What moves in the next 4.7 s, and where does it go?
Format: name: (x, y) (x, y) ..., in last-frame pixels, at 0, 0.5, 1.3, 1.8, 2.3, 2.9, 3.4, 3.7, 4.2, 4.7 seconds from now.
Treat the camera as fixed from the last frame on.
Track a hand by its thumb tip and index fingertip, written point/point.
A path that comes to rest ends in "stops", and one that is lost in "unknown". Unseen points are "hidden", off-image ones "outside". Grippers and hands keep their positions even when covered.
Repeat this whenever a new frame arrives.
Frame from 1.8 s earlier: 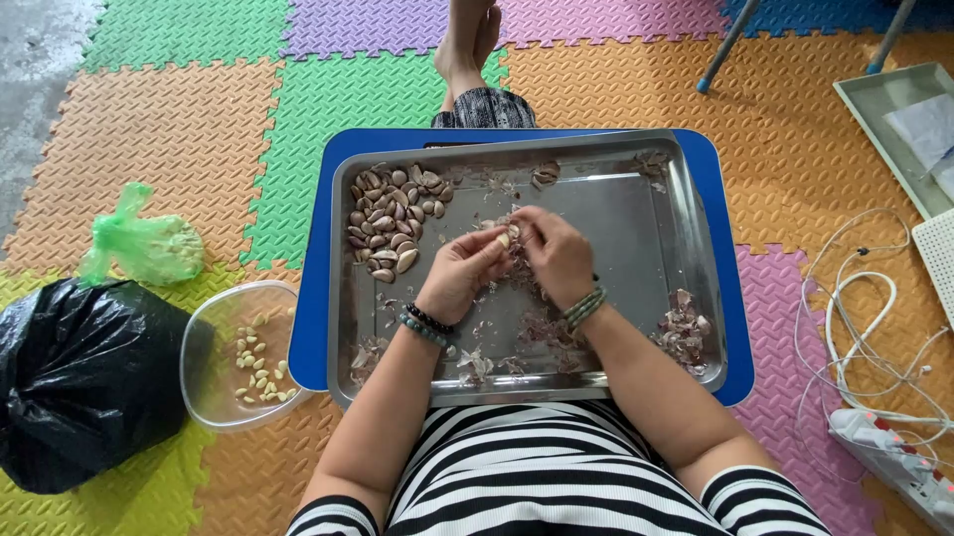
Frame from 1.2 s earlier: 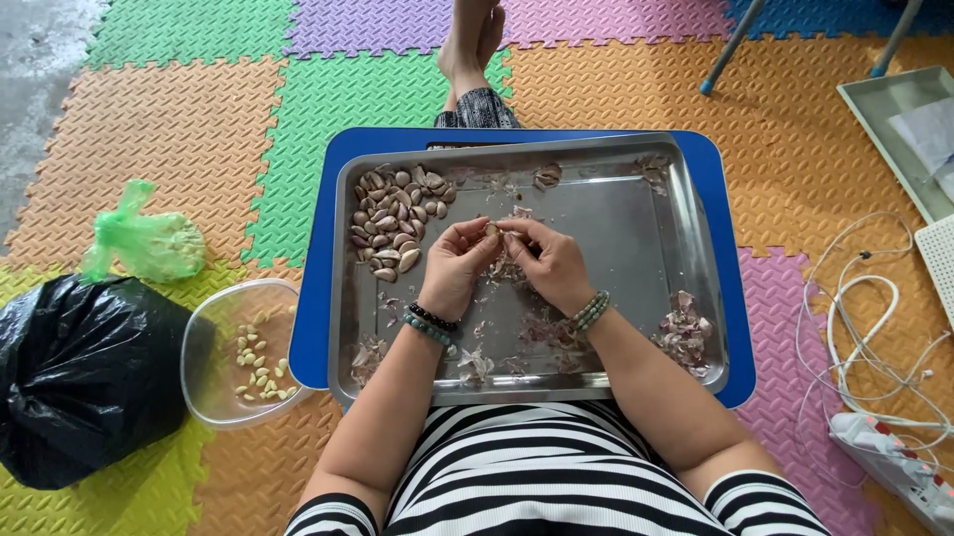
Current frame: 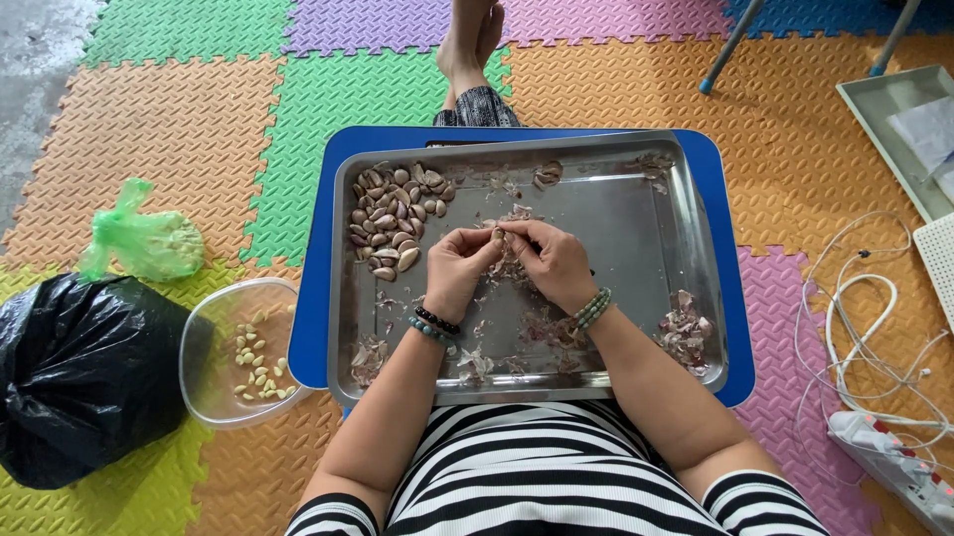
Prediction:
left hand: (502, 241)/(492, 233) (506, 242)/(499, 234) (497, 238)/(493, 226) (498, 237)/(492, 223) (495, 234)/(491, 225) (489, 232)/(489, 221) (482, 231)/(486, 216) (479, 228)/(479, 212) (487, 230)/(483, 218) (492, 232)/(483, 221)

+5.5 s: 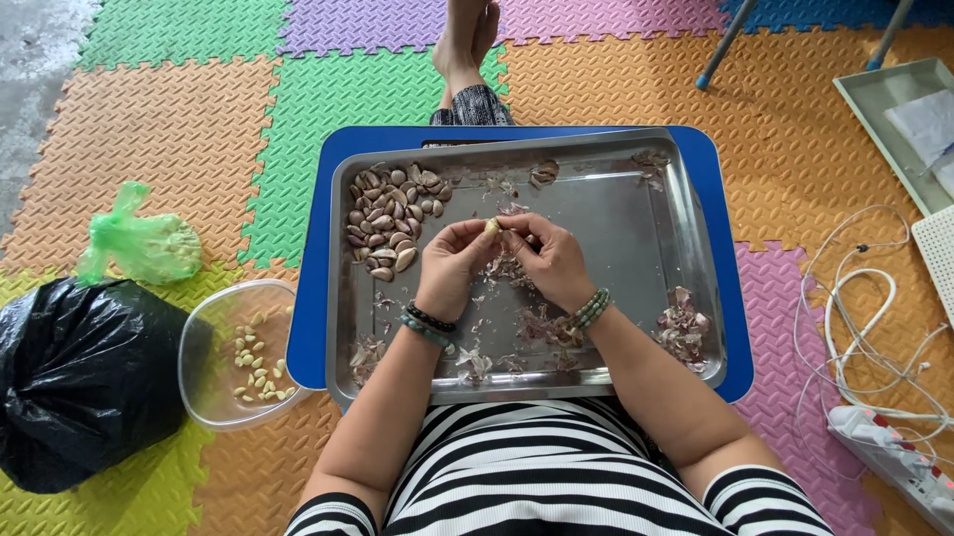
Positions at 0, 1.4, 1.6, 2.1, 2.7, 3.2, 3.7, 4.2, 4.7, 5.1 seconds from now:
left hand: (493, 230)/(486, 223) (486, 230)/(482, 220) (488, 231)/(484, 222) (493, 232)/(490, 227) (470, 222)/(482, 218) (484, 228)/(492, 219) (487, 229)/(497, 227) (486, 231)/(496, 229) (490, 232)/(500, 233) (485, 226)/(481, 216)
right hand: (507, 232)/(498, 221) (503, 236)/(493, 217) (504, 234)/(493, 219) (509, 230)/(497, 222) (518, 221)/(510, 201) (507, 230)/(495, 214) (506, 226)/(498, 214) (507, 228)/(497, 214) (510, 225)/(499, 215) (523, 214)/(515, 209)

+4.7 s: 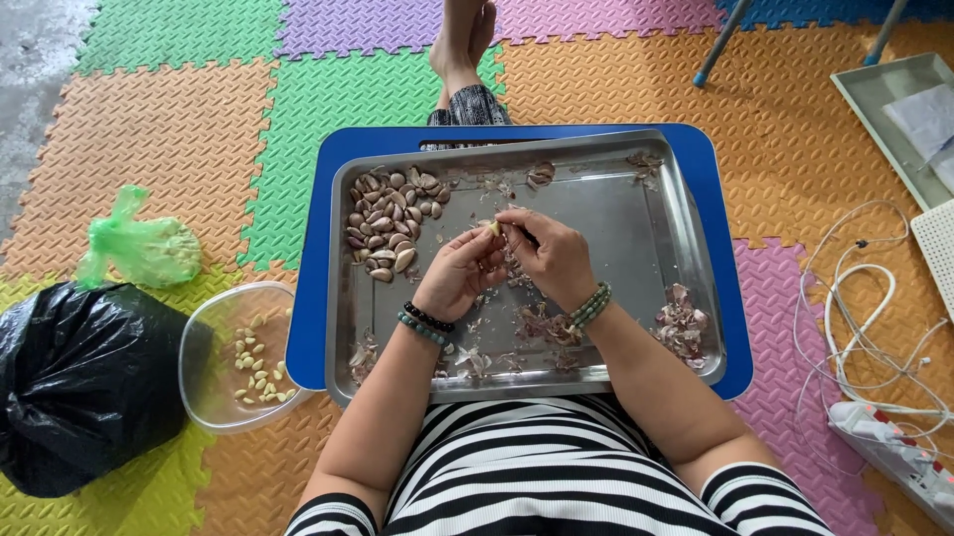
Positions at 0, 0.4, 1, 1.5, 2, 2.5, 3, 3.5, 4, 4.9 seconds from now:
garlic clove: (405, 259) (405, 259) (405, 259) (401, 259) (466, 233) (489, 230) (489, 238) stops
left hand: (488, 232)/(498, 232) (483, 225)/(478, 216) (258, 304)/(231, 285) (395, 266)/(396, 249) (471, 238)/(465, 231) (491, 235)/(488, 224) (487, 243)/(485, 240) (488, 245)/(489, 240) (457, 233)/(458, 221) (484, 240)/(478, 240)
right hand: (507, 225)/(496, 214) (520, 213)/(513, 208) (512, 223)/(504, 213) (509, 227)/(499, 218) (483, 254)/(488, 221) (498, 226)/(494, 231) (499, 229)/(503, 256) (493, 226)/(504, 261) (511, 220)/(520, 251) (493, 230)/(490, 234)

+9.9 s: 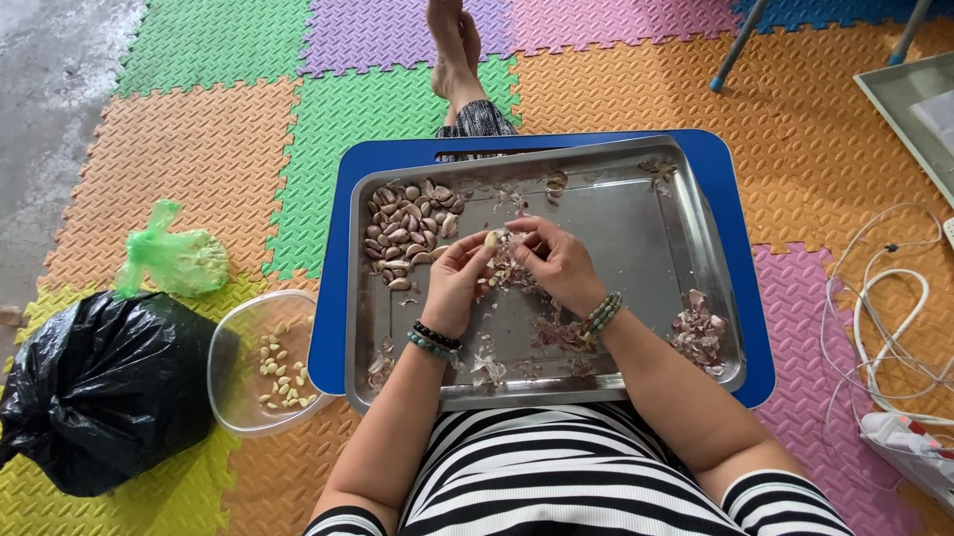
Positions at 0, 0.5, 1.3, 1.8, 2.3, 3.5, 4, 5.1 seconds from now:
garlic clove: (440, 252) (440, 252) (440, 252) (440, 252) (440, 252) (440, 252) (451, 244) (503, 236)
left hand: (493, 245)/(489, 236) (496, 249)/(494, 240) (477, 245)/(481, 233) (482, 244)/(482, 244) (488, 245)/(486, 246) (340, 244)/(315, 232) (452, 255)/(450, 246) (506, 245)/(499, 241)
right hand: (512, 246)/(510, 228) (511, 248)/(502, 234) (516, 240)/(502, 229) (507, 247)/(498, 232) (507, 239)/(499, 228) (526, 228)/(518, 220) (531, 221)/(521, 213) (510, 239)/(504, 234)

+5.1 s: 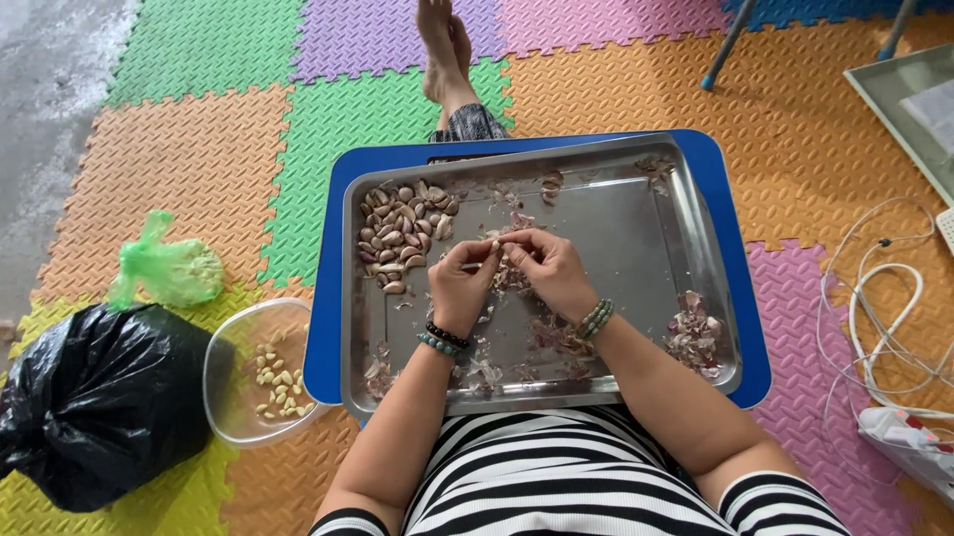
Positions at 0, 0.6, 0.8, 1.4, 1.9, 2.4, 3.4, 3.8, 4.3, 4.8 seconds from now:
garlic clove: (495, 241) (500, 241) (496, 238) (498, 241) (497, 240) (500, 241) (495, 238) (494, 239) (494, 243) (476, 237)
left hand: (499, 250)/(492, 246) (501, 246)/(496, 237) (489, 241)/(495, 232) (493, 245)/(494, 239) (489, 242)/(489, 238) (496, 248)/(493, 236) (491, 248)/(494, 228) (490, 250)/(495, 230) (501, 253)/(494, 225) (476, 239)/(475, 223)
right hand: (502, 244)/(497, 239) (522, 231)/(516, 229) (520, 234)/(514, 230) (505, 242)/(497, 236) (513, 237)/(503, 236) (510, 238)/(504, 236) (504, 245)/(496, 236) (506, 248)/(497, 241) (507, 243)/(500, 239) (523, 230)/(515, 226)

